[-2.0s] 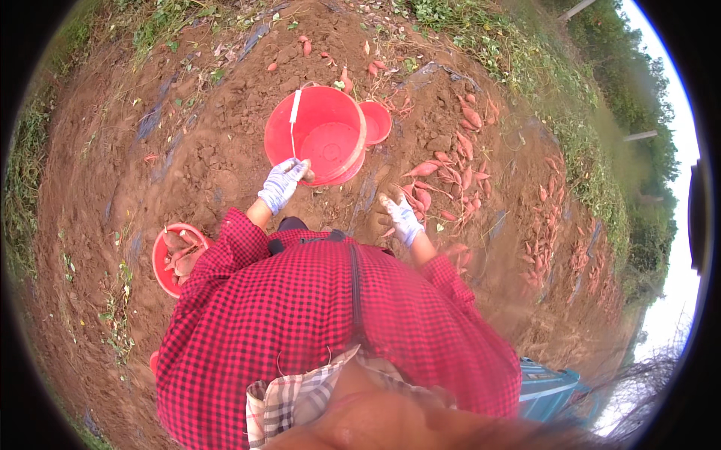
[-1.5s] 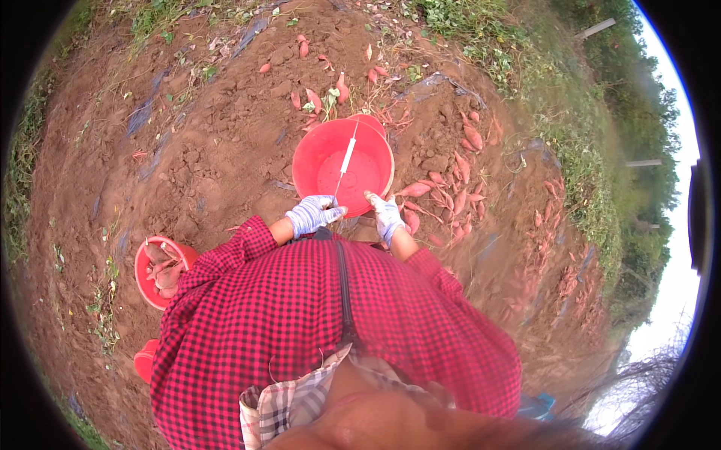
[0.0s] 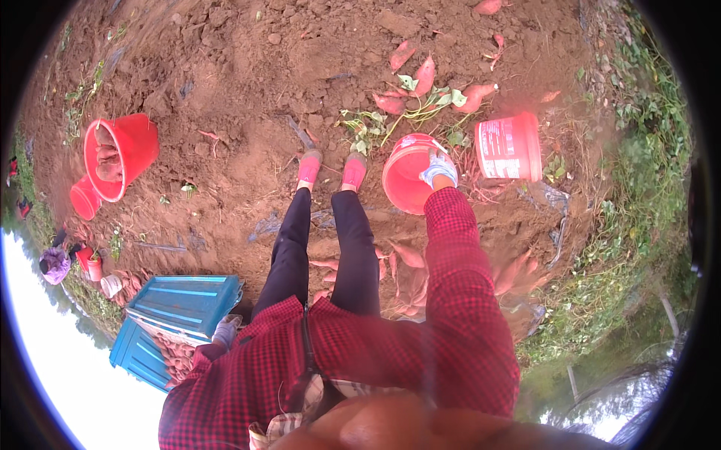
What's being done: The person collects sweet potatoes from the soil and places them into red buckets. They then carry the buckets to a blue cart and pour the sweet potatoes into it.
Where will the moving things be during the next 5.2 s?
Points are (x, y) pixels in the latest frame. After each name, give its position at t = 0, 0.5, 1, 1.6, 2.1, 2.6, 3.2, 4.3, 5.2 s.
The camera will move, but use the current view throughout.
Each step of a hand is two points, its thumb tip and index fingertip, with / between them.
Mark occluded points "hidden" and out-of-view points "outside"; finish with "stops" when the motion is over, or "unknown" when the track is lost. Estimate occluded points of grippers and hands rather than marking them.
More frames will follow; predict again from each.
thin sweet potato root: hidden (318, 164) (318, 164) (327, 131) (324, 142) (147, 184) hidden hidden hidden
left hand: (237, 316)/(240, 315) (243, 316)/(245, 315) (262, 233)/(250, 217) (264, 243)/(250, 231) (277, 236)/(265, 226) (222, 282)/(223, 277) (261, 316)/(268, 312) (226, 318)/(232, 312) (252, 325)/(257, 319)
right hand: (422, 175)/(434, 149) (421, 174)/(423, 157) (322, 156)/(327, 147) (317, 154)/(328, 146) (340, 165)/(342, 151) (148, 201)/(148, 184) (154, 138)/(162, 124) (165, 186)/(176, 178) (124, 174)/(121, 160)

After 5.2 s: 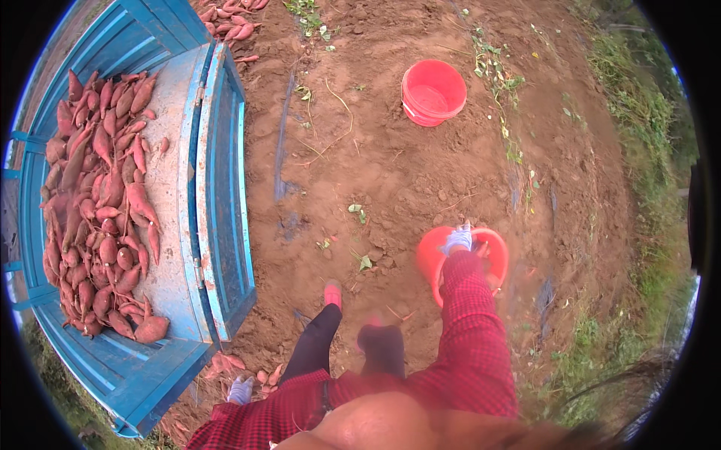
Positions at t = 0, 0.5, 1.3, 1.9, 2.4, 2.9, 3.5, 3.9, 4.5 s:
large red bucket with yellow handle grip: (462, 264) (464, 265) (467, 267) (429, 282) (193, 255) (70, 221) (80, 184) (74, 179) (83, 173)
left hand: (253, 378)/(253, 374) (268, 389)/(270, 386) (268, 364)/(264, 356) (278, 332)/(282, 324) (248, 252)/(281, 229) (136, 246)/(149, 207) (132, 285)/(143, 233) (119, 277)/(131, 241) (98, 275)/(118, 241)
right hand: (438, 248)/(449, 236) (444, 235)/(457, 232) (455, 283)/(462, 282) (448, 251)/(448, 250) (220, 295)/(234, 237) (131, 242)/(126, 227) (142, 216)/(109, 213) (128, 217)/(102, 218) (181, 192)/(166, 133)

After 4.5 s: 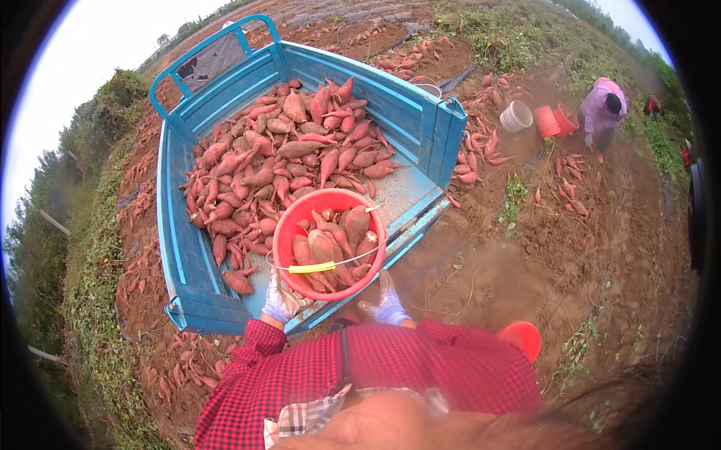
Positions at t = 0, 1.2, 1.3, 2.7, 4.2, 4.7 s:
large red bucket with yellow handle grip: (329, 244) (329, 201) (329, 201) (333, 179) (217, 96) (209, 131)
left hand: (271, 267)/(297, 263) (297, 224)/(298, 214) (298, 224)/(299, 215) (307, 190)/(290, 184) (175, 139)/(176, 138) (146, 148)/(144, 145)
right hand: (358, 303)/(379, 266) (363, 175)/(380, 169) (366, 171)/(379, 166) (394, 196)/(377, 203) (201, 54)/(219, 36) (268, 94)/(270, 84)

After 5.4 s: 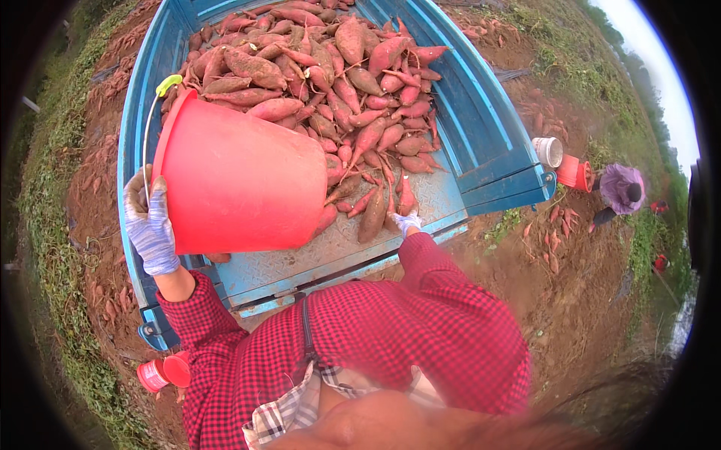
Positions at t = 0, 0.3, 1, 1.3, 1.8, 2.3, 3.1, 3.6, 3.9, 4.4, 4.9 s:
large red bucket with yellow handle grip: (239, 174) (239, 233) (243, 318) (249, 343) (298, 381) (359, 407) (299, 369) (317, 374) (347, 381) (337, 397) (259, 409)
long brownish sweet potato: (373, 214) (373, 214) (361, 239) (357, 237) outside hidden hidden hidden hidden hidden hidden
tapered red sweet potato: (407, 197) (407, 197) (407, 197) (407, 197) (407, 197) (402, 211) (257, 56) hidden hidden hidden hidden
left hand: (157, 183)/(147, 172) (199, 253)/(183, 241) (232, 392)/(214, 392) (242, 417)/(227, 419) (298, 424)/(295, 429) (363, 430)/(364, 434) (316, 417)/(313, 415) (316, 420)/(316, 415) (343, 411)/(345, 408) (330, 430)/(332, 427) (236, 438)/(237, 436)
right hand: (389, 216)/(419, 208) (377, 221)/(410, 217) (353, 225)/(375, 205) (353, 219)/(376, 201) (364, 125)/(364, 113) (391, 193)/(408, 180) (297, 50)/(285, 47) (237, 302)/(235, 295) (238, 334)/(238, 324) (203, 354)/(202, 350) (199, 341)/(202, 336)

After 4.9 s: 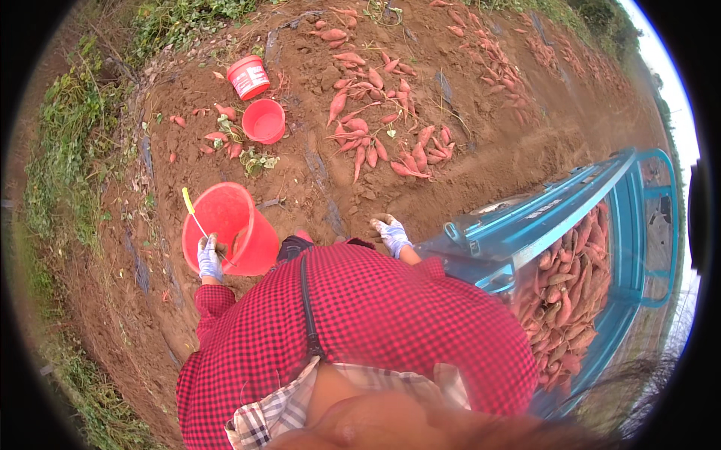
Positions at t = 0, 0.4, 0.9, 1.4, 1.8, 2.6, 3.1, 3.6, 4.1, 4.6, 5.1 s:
large red bucket with yellow handle grip: (229, 229) (286, 155) (356, 164) (436, 175) (484, 100) (455, 108) stops
left hand: (212, 235)/(213, 235) (269, 164)/(271, 160) (261, 149)/(255, 136) (213, 225)/(212, 225) (215, 237)/(215, 237) (240, 251)/(238, 251) (221, 205)/(223, 207) (227, 214)/(230, 219) (276, 167)/(274, 173) (283, 150)/(286, 155) (285, 176)/(289, 182)
right hand: (372, 220)/(372, 218) (343, 183)/(347, 185) (370, 185)/(375, 182) (437, 182)/(438, 185) (461, 113)/(454, 117) (380, 164)/(386, 165) (337, 122)/(340, 122) (302, 81)/(305, 83) (281, 59)/(286, 61) (243, 58)/(243, 58) (236, 58)/(237, 58)

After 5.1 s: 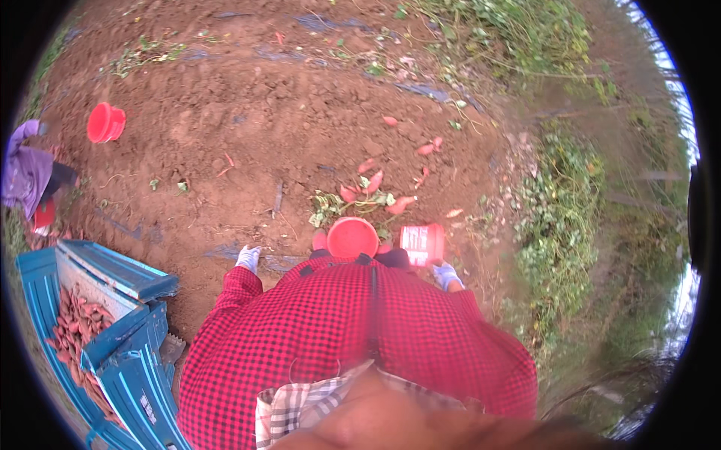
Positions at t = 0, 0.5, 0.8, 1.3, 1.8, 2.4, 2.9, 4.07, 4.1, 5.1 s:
red bucket with white label: (353, 238) (353, 238) (353, 238) (361, 237) (349, 221) (346, 224) stops
plump pink sweet potato: (374, 182) (374, 182) (374, 182) (378, 189) (352, 212) (342, 218) stops
slender pink sweet potato: (367, 165) (367, 165) (367, 165) (367, 165) (367, 165) (389, 182) (366, 192) (341, 236) (339, 234) (350, 218)
left hand: (260, 249)/(258, 246) (283, 263)/(280, 262) (319, 257)/(312, 256) (343, 261)/(333, 257) (352, 242)/(336, 247) (349, 245)/(335, 250) (347, 245)/(332, 249) stops
right hand: (426, 266)/(430, 264) (435, 237)/(438, 232) (415, 200)/(416, 196) (387, 198)/(386, 184) (376, 183)/(370, 174) (387, 185)/(394, 174) (371, 191)/(374, 186) (344, 245)/(351, 240) (343, 242)/(350, 239) (352, 223)/(352, 223)

